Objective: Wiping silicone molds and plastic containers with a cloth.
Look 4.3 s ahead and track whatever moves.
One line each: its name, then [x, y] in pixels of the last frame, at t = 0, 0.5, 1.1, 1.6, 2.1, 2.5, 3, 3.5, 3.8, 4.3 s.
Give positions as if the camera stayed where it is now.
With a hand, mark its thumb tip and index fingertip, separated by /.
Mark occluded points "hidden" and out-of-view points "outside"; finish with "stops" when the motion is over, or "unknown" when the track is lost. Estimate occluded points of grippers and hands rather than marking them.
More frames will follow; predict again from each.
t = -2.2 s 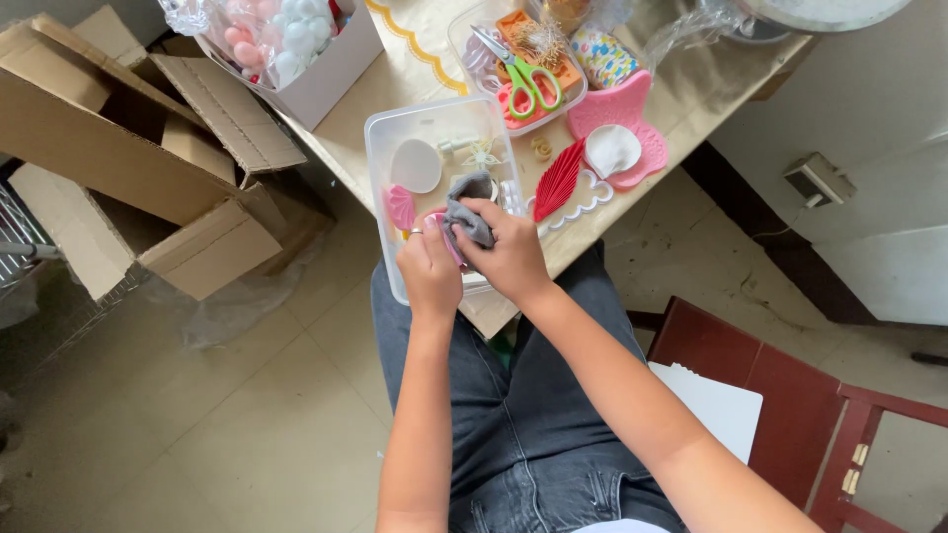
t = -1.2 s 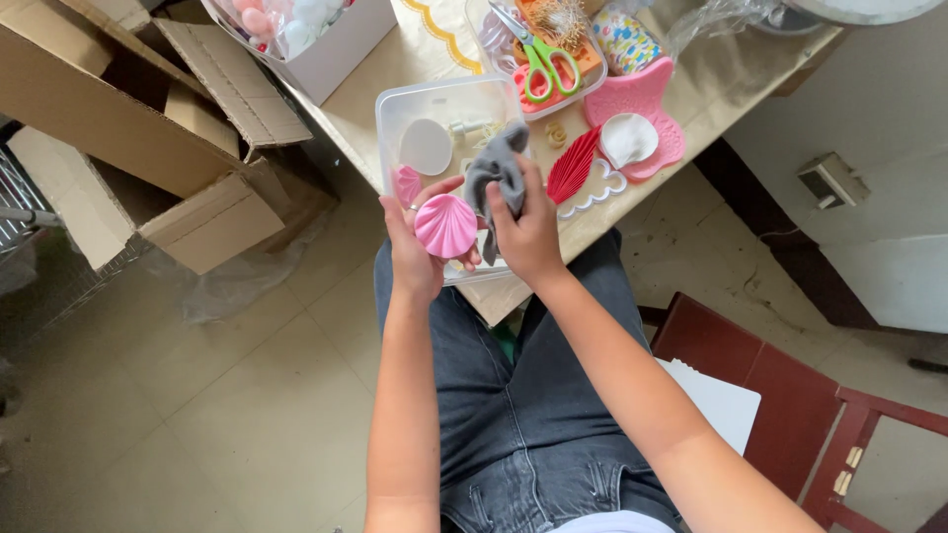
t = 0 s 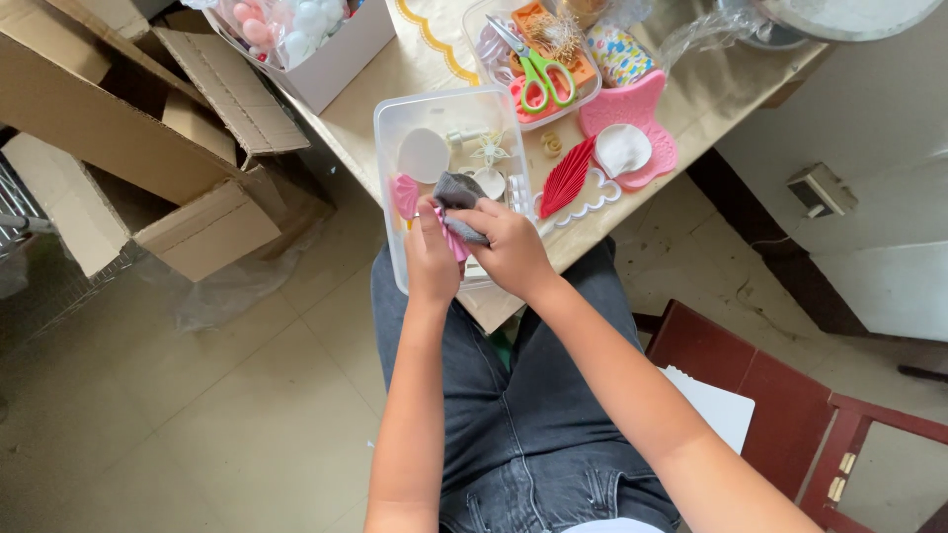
gray cloth: [461, 204] [470, 208] [477, 226] [505, 194] [479, 225] [461, 215] [441, 205] [444, 217] [437, 223] [440, 225]
pink shell-shaped silicone mold: [450, 237] [461, 241] [471, 257] [460, 240] [453, 204] [562, 175] [592, 157] [631, 134] stops
left hand: [417, 202]/[460, 208] [433, 212]/[439, 188] [451, 217]/[479, 225] [432, 218]/[441, 185] [449, 202]/[439, 191] [540, 171]/[538, 153] [596, 150]/[608, 139] [621, 126]/[633, 108] [601, 157]/[611, 128] [637, 151]/[649, 106]
right hand: [465, 241]/[450, 213] [479, 233]/[466, 219] [466, 250]/[463, 203] [505, 200]/[505, 172] [478, 222]/[477, 193] [464, 232]/[467, 199] [444, 221]/[456, 191] [444, 233]/[453, 194] [444, 237]/[446, 196] [444, 239]/[445, 199]

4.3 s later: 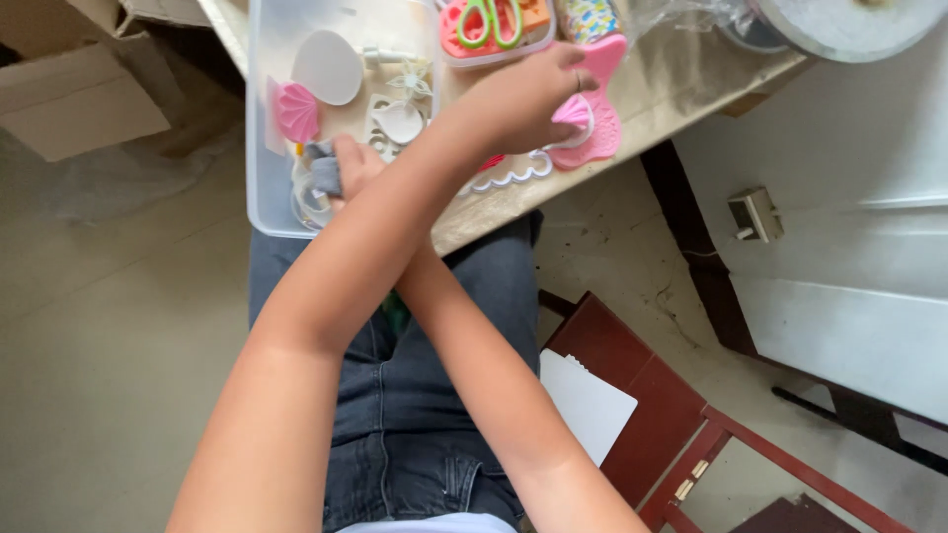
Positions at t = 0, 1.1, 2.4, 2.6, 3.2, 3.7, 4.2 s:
gray cloth: [324, 173] [398, 112] [376, 153] [377, 149] [371, 154] [354, 196] [383, 184]
pink shell-shaped silicone mold: [296, 113] hidden [327, 167] [335, 165] [346, 171] hidden hidden
left hand: [572, 136]/[595, 85] [327, 112]/[325, 89] [378, 175]/[327, 122] [378, 172]/[329, 120] [390, 192]/[332, 137] [317, 135]/[352, 129] [376, 175]/[387, 154]
right hand: [329, 190]/[334, 143] [406, 136]/[415, 115] [383, 164]/[379, 146] [384, 161]/[375, 132] [389, 173]/[363, 137] [346, 202]/[382, 145] [390, 161]/[409, 145]

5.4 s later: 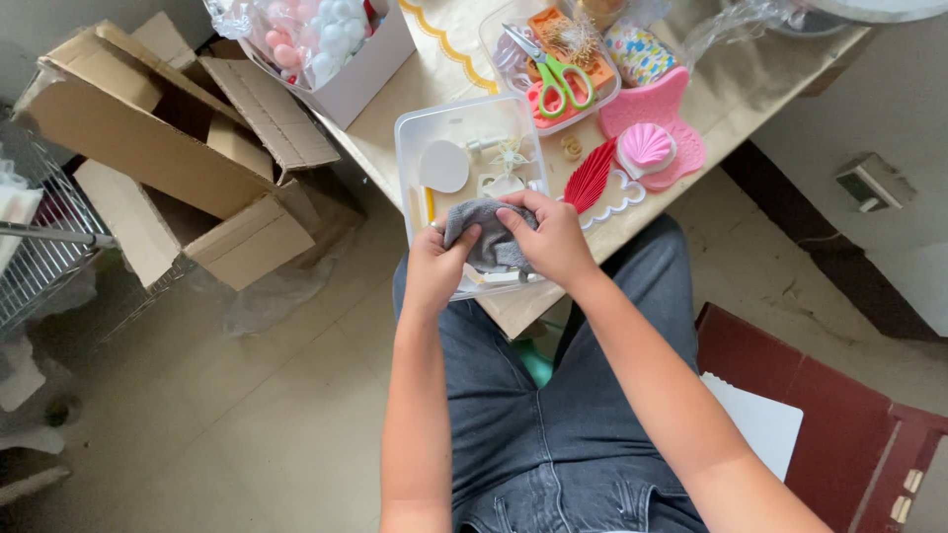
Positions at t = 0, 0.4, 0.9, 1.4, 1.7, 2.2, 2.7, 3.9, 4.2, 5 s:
gray cloth: [487, 234] [482, 247] [492, 261] [485, 247] [494, 243] [494, 208] [476, 233] [486, 230] [484, 240] [483, 257]
left hand: [480, 230]/[484, 215] [467, 219]/[473, 226] [469, 220]/[477, 245] [470, 219]/[476, 220] [481, 231]/[491, 224] [477, 239]/[477, 211] [442, 220]/[436, 206] [473, 246]/[467, 214] [458, 236]/[452, 200] [472, 233]/[470, 219]
right hand: [500, 213]/[499, 200] [495, 212]/[507, 224] [487, 223]/[496, 226] [496, 221]/[500, 222] [519, 200]/[516, 207] [508, 205]/[521, 180] [482, 228]/[496, 216] [520, 223]/[513, 197] [517, 214]/[515, 202] [481, 240]/[489, 225]

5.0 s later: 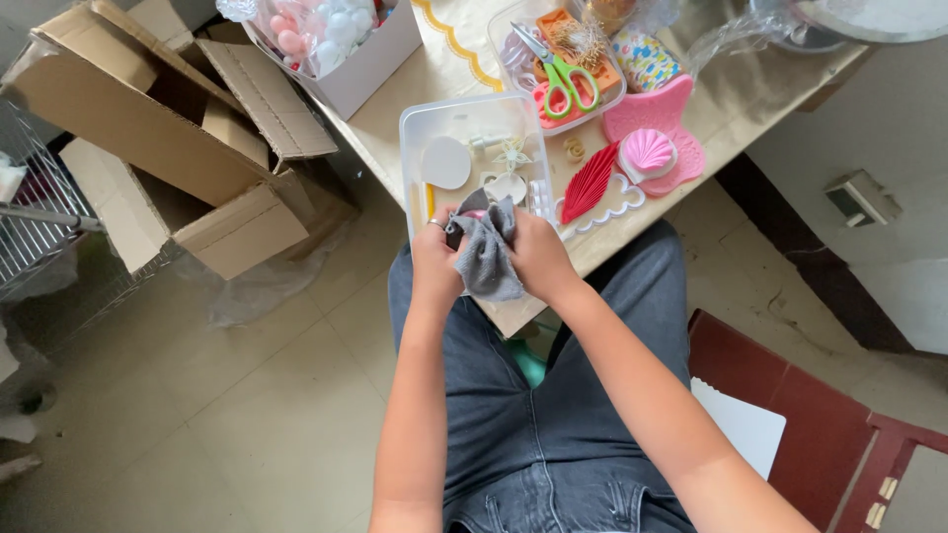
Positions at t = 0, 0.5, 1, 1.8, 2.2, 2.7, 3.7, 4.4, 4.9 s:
gray cloth: [486, 252] [477, 245] [486, 245] [470, 249] [484, 211] [483, 204] [507, 220] [490, 233] [502, 227]
pink shell-shaped silicone mold: [476, 216] [478, 211] [475, 212] [472, 217] [510, 181] [506, 173] [472, 201] stops
left hand: [476, 227]/[475, 213] [477, 222]/[477, 217] [486, 230]/[477, 200] [476, 224]/[477, 215] [417, 206]/[432, 193] [388, 220]/[373, 194] [461, 211]/[472, 211] [461, 211]/[471, 211] [469, 213]/[478, 206]
right hand: [485, 234]/[494, 220] [498, 233]/[495, 208] [500, 229]/[503, 217] [493, 239]/[493, 223] [535, 213]/[530, 189] [520, 220]/[536, 179] [523, 209]/[518, 192] [498, 217]/[496, 215] [515, 212]/[507, 209]

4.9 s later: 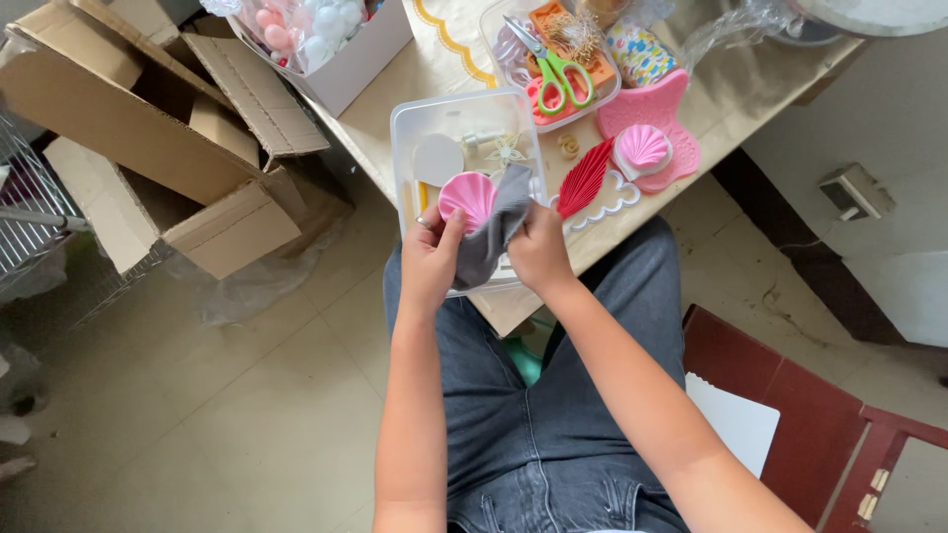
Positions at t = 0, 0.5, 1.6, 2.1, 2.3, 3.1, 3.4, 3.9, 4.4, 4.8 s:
gray cloth: [496, 227] [496, 232] [507, 221] [488, 238] [489, 239] [509, 218] [515, 204] [495, 237] [490, 245] [496, 230]
pink shell-shaped silicone mold: [468, 200] [475, 204] [453, 204] [454, 198] [458, 197] [465, 229] [442, 208] [470, 208] [456, 204] [465, 215]
left hand: [462, 213]/[471, 205] [473, 219]/[480, 209] [462, 217]/[457, 202] [472, 218]/[463, 199] [474, 220]/[468, 202] [463, 246]/[465, 221] [438, 216]/[438, 194] [474, 218]/[471, 211] [448, 204]/[455, 212] [441, 202]/[466, 212]
right hand: [509, 211]/[501, 208] [502, 200]/[496, 205] [523, 188]/[520, 173] [480, 210]/[483, 199] [478, 215]/[480, 210] [528, 178]/[490, 190] [554, 186]/[518, 155] [513, 190]/[517, 179] [492, 205]/[484, 210] [507, 191]/[500, 182]

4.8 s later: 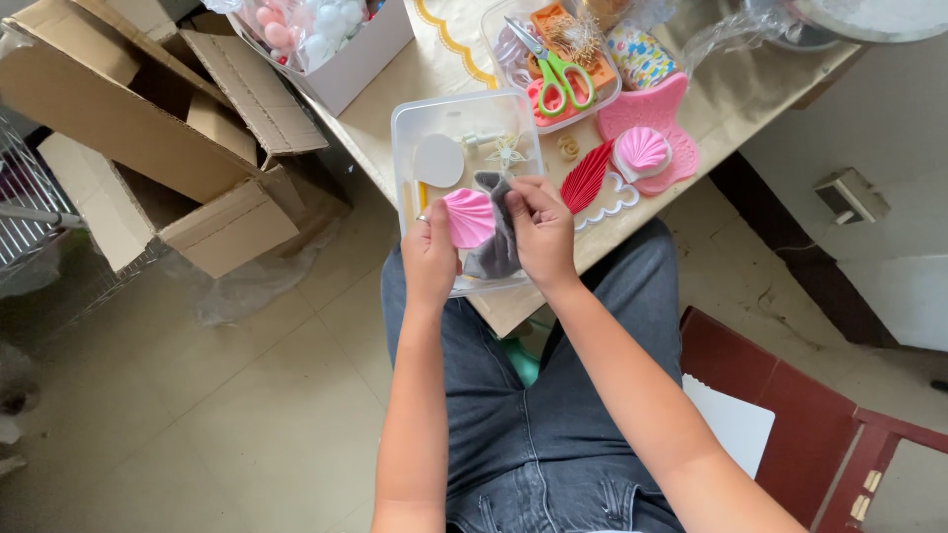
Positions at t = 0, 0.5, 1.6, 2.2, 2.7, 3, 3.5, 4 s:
pink shell-shaped silicone mold: [467, 218] [461, 231] [472, 243] [452, 224] [482, 248] [480, 245] [482, 248] [494, 254]
left hand: [443, 204]/[468, 214] [448, 209]/[470, 227] [466, 212]/[480, 232] [433, 204]/[460, 206] [483, 223]/[481, 243] [462, 220]/[474, 241] [463, 220]/[464, 249] [484, 228]/[474, 246]
right hand: [509, 194]/[502, 185] [480, 223]/[492, 224] [475, 224]/[483, 220] [477, 225]/[479, 216] [497, 213]/[498, 208] [485, 221]/[479, 212] [499, 215]/[484, 217] [494, 208]/[497, 226]

